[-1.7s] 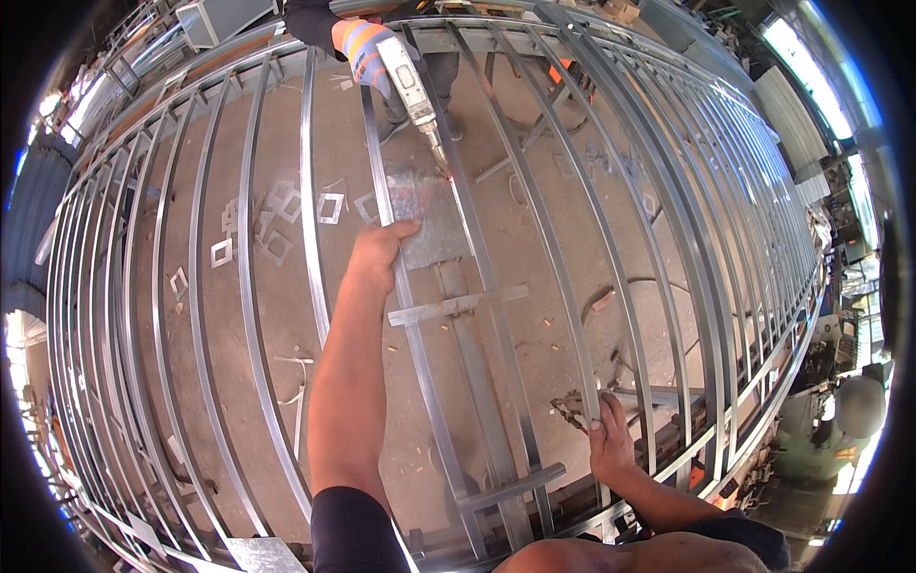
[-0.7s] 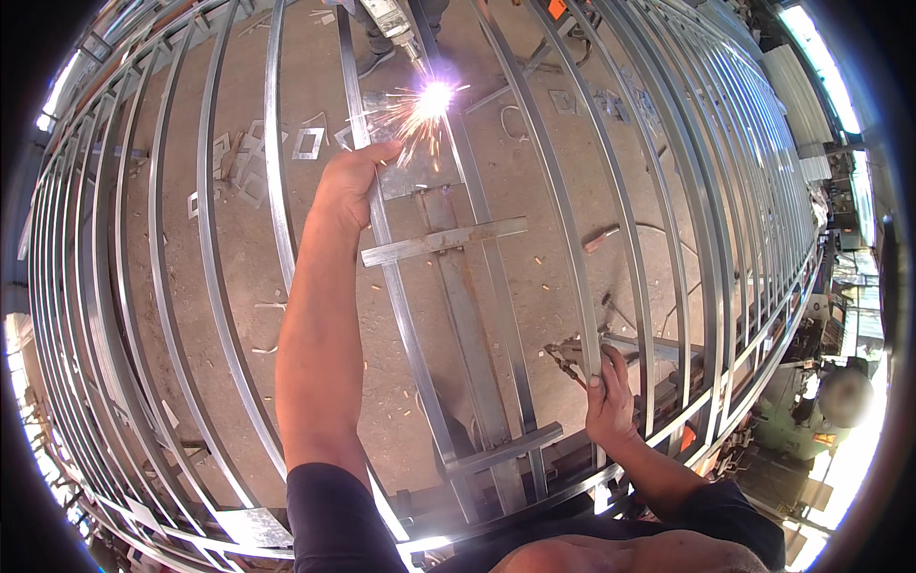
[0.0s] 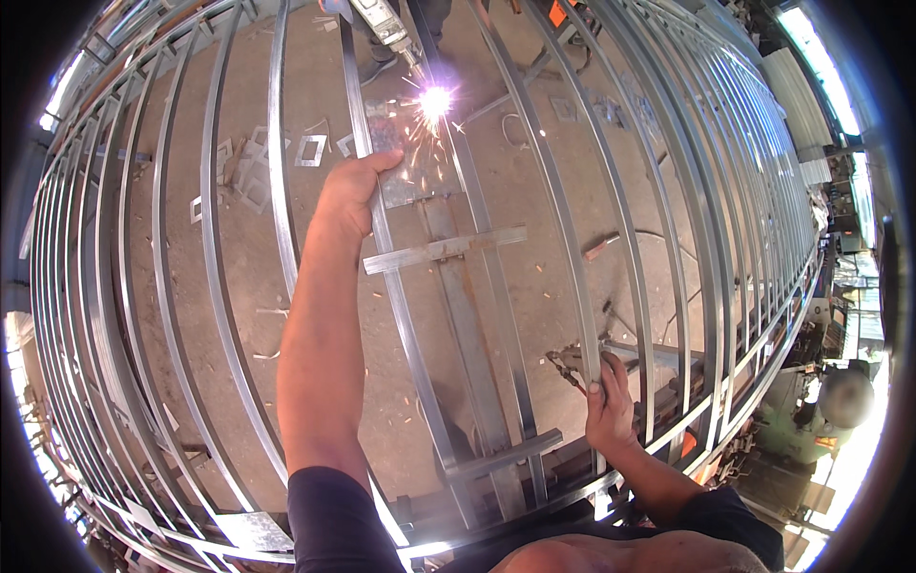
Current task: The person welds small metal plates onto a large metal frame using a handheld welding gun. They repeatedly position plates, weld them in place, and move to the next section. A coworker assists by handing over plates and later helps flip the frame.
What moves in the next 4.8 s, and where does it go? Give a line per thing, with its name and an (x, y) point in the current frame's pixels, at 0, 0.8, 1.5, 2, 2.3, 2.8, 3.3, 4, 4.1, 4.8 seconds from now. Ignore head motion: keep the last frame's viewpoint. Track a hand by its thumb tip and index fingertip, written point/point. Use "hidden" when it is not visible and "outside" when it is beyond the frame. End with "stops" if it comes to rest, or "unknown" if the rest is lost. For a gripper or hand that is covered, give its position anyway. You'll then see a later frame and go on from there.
welding gun with red handle: (578, 370) (600, 392) (609, 384) (697, 390) (805, 407) (849, 284) (550, 218) (527, 247) stops
left hand: (398, 150)/(400, 153) (396, 149)/(396, 150) (378, 155)/(384, 150) (364, 152)/(365, 152) (361, 171)/(378, 172) (298, 223)/(316, 212) (317, 232)/(332, 246) (295, 242)/(308, 263) (296, 239)/(308, 262) (302, 235)/(311, 259)
right hand: (594, 385)/(601, 357) (609, 394)/(605, 377) (601, 392)/(616, 381) (685, 434)/(692, 423) (797, 445)/(793, 423) (858, 290)/(814, 250) (550, 229)/(533, 226) (524, 270)/(509, 265) (521, 271)/(506, 264) (519, 268)/(508, 274)

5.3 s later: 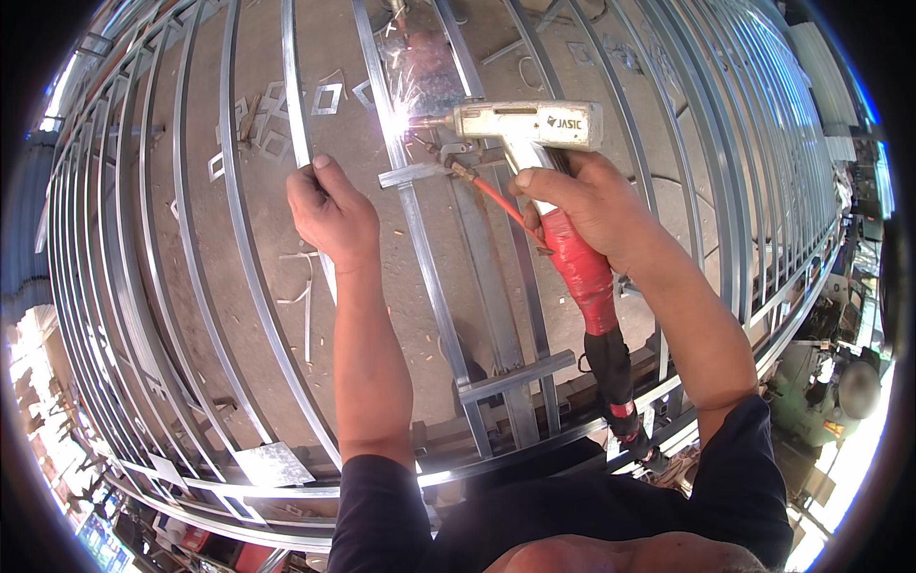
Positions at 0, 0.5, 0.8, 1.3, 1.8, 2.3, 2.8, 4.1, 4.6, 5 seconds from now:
welding gun with red handle: (532, 163) (586, 153) (578, 155) (538, 183) (512, 181) (512, 180) (516, 183) (676, 406) (666, 438) (684, 442)
metal spacer jig with two crossbars: (490, 275) (490, 275) (490, 275) (490, 275) (490, 275) (490, 275) (490, 275) (490, 275) (473, 279) (469, 290)
left hand: (323, 158)/(328, 176) (334, 144)/(336, 161) (363, 138)/(362, 156) (390, 147)/(383, 153) (384, 143)/(379, 151) (386, 143)/(378, 156) (385, 143)/(378, 153) (476, 277)/(450, 244) (494, 298)/(437, 256) (488, 297)/(430, 259)
right hand: (524, 179)/(517, 190) (576, 165)/(569, 174) (556, 157)/(564, 169) (508, 200)/(533, 192) (479, 201)/(523, 205) (477, 199)/(526, 211) (480, 209)/(527, 171) (659, 432)/(663, 410) (655, 461)/(656, 432) (677, 457)/(676, 437)

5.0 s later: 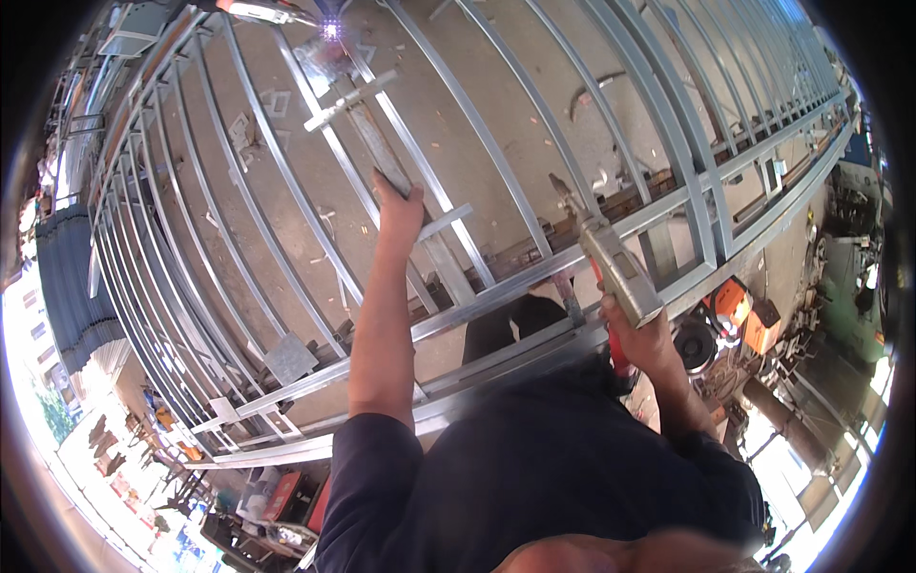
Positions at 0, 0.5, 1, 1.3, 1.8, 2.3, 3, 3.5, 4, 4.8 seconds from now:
welding gun with red handle: (617, 279) (601, 274) (529, 345) (459, 387) (369, 442) (340, 360) (349, 333) (288, 386) stops
metal spacer jig with two crossbars: (399, 183) (362, 225) (331, 352) (308, 379) (308, 400) (300, 412) (293, 414) (246, 409) (224, 354) (273, 287)
rectangular galvanized metal plate: (291, 358) (291, 358) (291, 358) (291, 358) (291, 358) (291, 358) (291, 358) (287, 363) (295, 352) (306, 339)
left hand: (416, 186)/(372, 172) (378, 218)/(326, 203) (369, 361)/(313, 355) (346, 388)/(296, 386) (345, 414)/(304, 407) (339, 433)/(300, 423) (334, 435)/(292, 426) (272, 427)/(242, 417) (226, 360)/(200, 342) (271, 286)/(249, 272)
right hand: (609, 294)/(608, 275) (588, 286)/(589, 264) (529, 329)/(533, 279) (490, 349)/(491, 297) (417, 393)/(413, 345) (331, 305)/(341, 277) (349, 297)/(354, 273) (317, 363)/(293, 339) (299, 353)/(310, 330) (316, 333)/(325, 324)

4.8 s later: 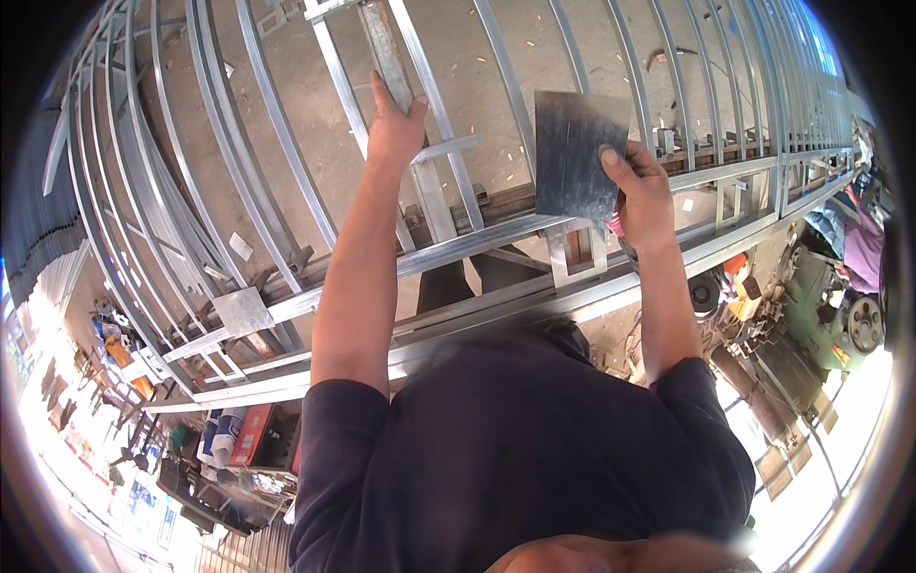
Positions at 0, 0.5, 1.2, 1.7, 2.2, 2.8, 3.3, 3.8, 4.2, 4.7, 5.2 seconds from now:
metal spacer jig with two crossbars: (405, 109) (397, 88) (395, 80) stops
rectangular galvanized metal plate: (580, 155) (544, 100) outside outside stops
left hand: (424, 98)/(370, 79) (423, 103)/(372, 82) outside outside stops
right hand: (609, 150)/(598, 146) (578, 96)/(569, 88) outside outside outside outside outside stops

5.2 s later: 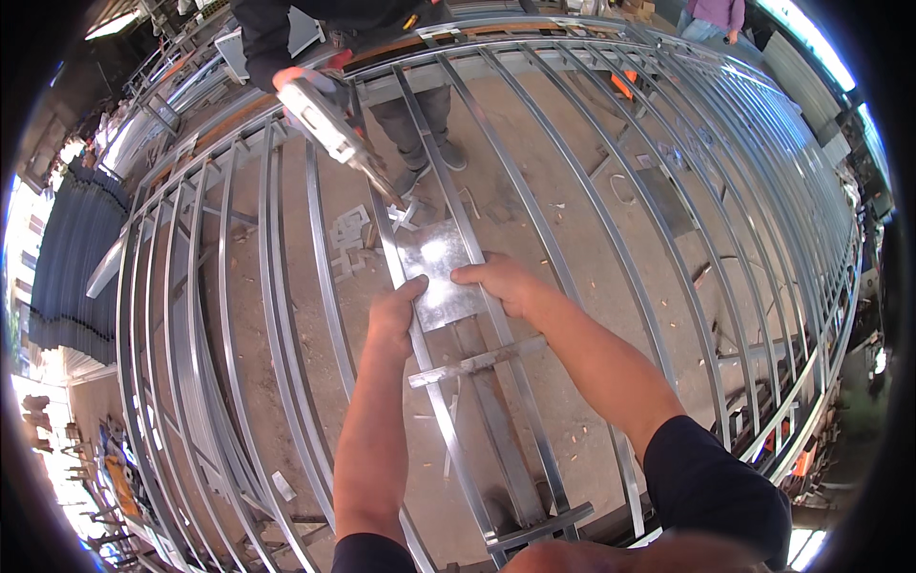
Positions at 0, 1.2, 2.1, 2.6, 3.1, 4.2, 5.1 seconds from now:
welding gun with red handle: hidden (674, 477) (867, 362) (459, 239) (471, 239) (496, 266) (495, 270)
rectangular galvanized metal plate: (439, 274) (442, 272) (452, 259) (435, 284) (440, 286) (438, 296) (441, 295)
left hand: (422, 279)/(425, 274) (428, 264)/(428, 265) (439, 257)/(440, 256) (419, 270)/(424, 269) (428, 273)/(432, 274) stops
right hand: (451, 275)/(454, 267) (673, 508)/(682, 467) (756, 505)/(769, 430) (388, 272)/(391, 252) (426, 274)/(429, 255) (483, 296)/(482, 298) (482, 303)/(478, 298)

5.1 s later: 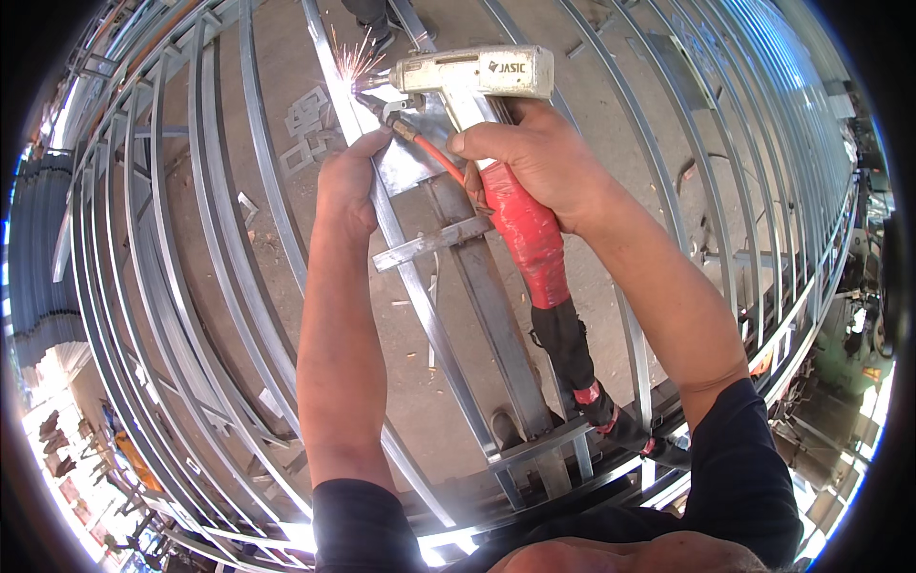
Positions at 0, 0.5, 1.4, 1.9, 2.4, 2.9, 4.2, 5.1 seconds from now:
welding gun with red handle: (475, 117) (480, 121) (601, 169) (562, 237) (550, 236) (554, 237) (561, 226) (694, 247)
rectangular galvanized metal plate: (406, 150) (404, 151) (401, 125) (407, 135) stops
left hand: (382, 131)/(394, 129) (383, 131)/(390, 130) (372, 126)/(379, 128) (354, 119)/(368, 118) (346, 124)/(363, 124) (350, 123)/(365, 119) (361, 121)/(373, 116) (347, 115)/(383, 127)
right hand: (464, 146)/(457, 143) (472, 154)/(463, 153) (589, 202)/(577, 195) (556, 258)/(536, 243) (545, 258)/(528, 247) (543, 259)/(527, 250) (558, 245)/(553, 262) (707, 293)/(670, 252)

